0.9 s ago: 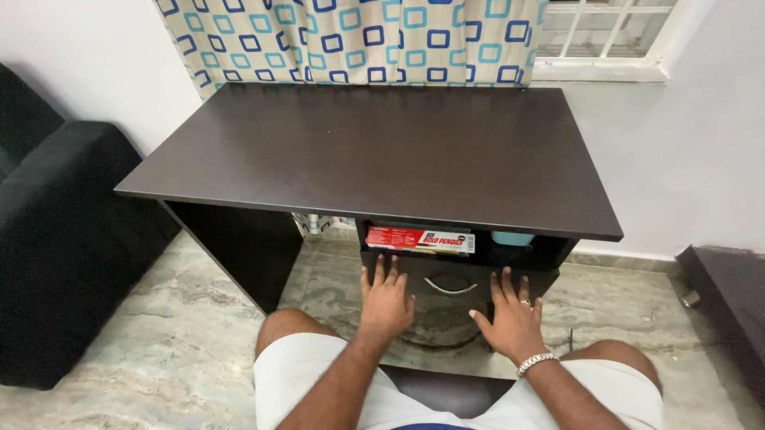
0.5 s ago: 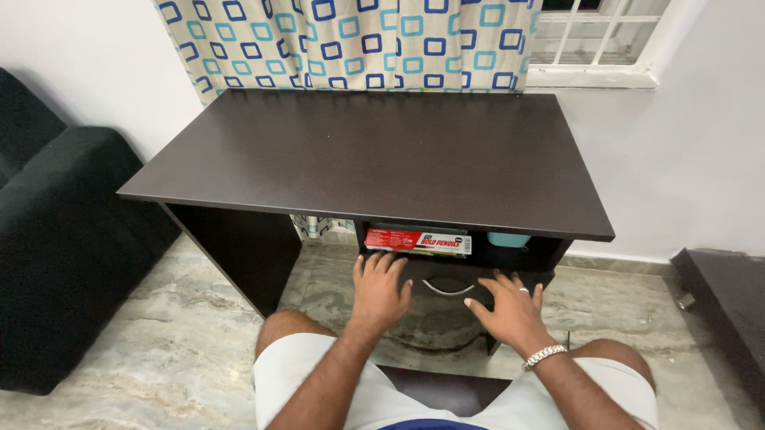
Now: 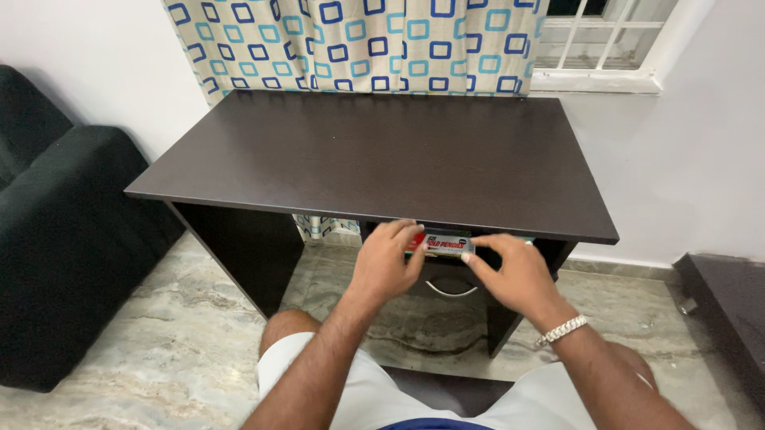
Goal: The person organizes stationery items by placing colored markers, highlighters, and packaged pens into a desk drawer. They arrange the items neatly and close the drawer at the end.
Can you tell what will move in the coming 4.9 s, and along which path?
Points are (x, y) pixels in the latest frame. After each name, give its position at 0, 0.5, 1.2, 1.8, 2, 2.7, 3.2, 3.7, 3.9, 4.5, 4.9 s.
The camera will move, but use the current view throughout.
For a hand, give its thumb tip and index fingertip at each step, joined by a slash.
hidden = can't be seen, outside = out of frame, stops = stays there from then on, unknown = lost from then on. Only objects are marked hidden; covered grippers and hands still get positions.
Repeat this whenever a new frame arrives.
left hand: (423, 247)/(419, 227) (388, 190)/(380, 181) (403, 261)/(394, 246) (391, 247)/(396, 229) (390, 247)/(396, 229) (382, 250)/(389, 240) (388, 245)/(395, 236) (395, 239)/(399, 228) (402, 229)/(398, 212) (393, 247)/(398, 236) (396, 244)/(400, 238)
right hand: (465, 258)/(476, 241) (509, 210)/(517, 203) (458, 264)/(466, 238) (463, 257)/(465, 233) (462, 257)/(465, 234) (464, 262)/(465, 241) (465, 260)/(467, 238) (462, 261)/(465, 238) (461, 260)/(465, 239) (455, 259)/(461, 237) (459, 254)/(461, 237)

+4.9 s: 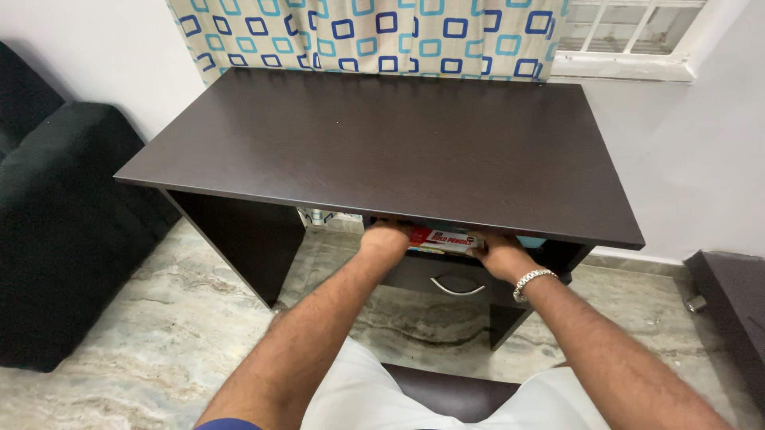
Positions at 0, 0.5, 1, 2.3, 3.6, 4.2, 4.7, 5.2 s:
left hand: (400, 239)/(405, 231) (418, 230)/(413, 211) (434, 258)/(444, 228) (498, 262)/(504, 224) (400, 205)/(382, 175) (389, 206)/(371, 183) (388, 207)/(370, 185) (321, 154)/(327, 156)
right hand: (467, 251)/(469, 233) (466, 253)/(474, 237) (505, 253)/(515, 244) (506, 255)/(517, 236) (535, 227)/(555, 204) (537, 232)/(557, 205) (545, 233)/(560, 207) (598, 222)/(584, 212)

